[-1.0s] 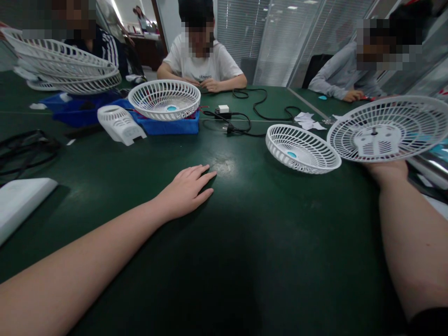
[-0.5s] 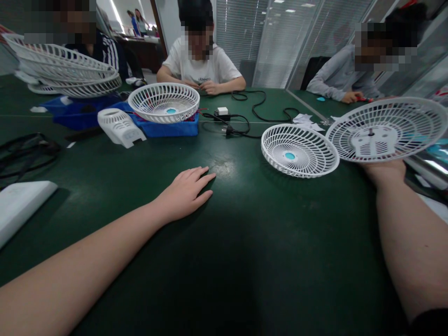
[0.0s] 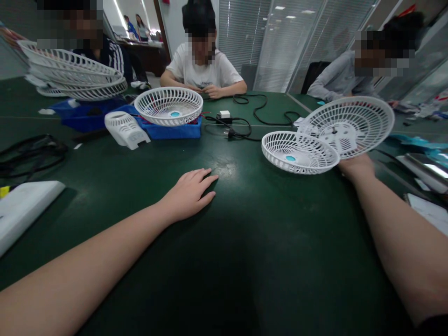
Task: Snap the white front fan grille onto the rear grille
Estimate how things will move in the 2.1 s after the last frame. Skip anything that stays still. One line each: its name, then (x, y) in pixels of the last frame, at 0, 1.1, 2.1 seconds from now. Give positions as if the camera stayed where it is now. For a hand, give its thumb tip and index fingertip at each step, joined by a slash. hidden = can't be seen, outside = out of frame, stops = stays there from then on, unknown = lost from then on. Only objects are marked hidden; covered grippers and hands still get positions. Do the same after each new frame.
white front fan grille with blue center cap: (298, 154) hidden (247, 271)
white rear fan grille with motor hub: (347, 129) hidden (256, 159)
left hand: (214, 193)/(217, 177) (205, 181)/(202, 167) (214, 206)/(235, 201)

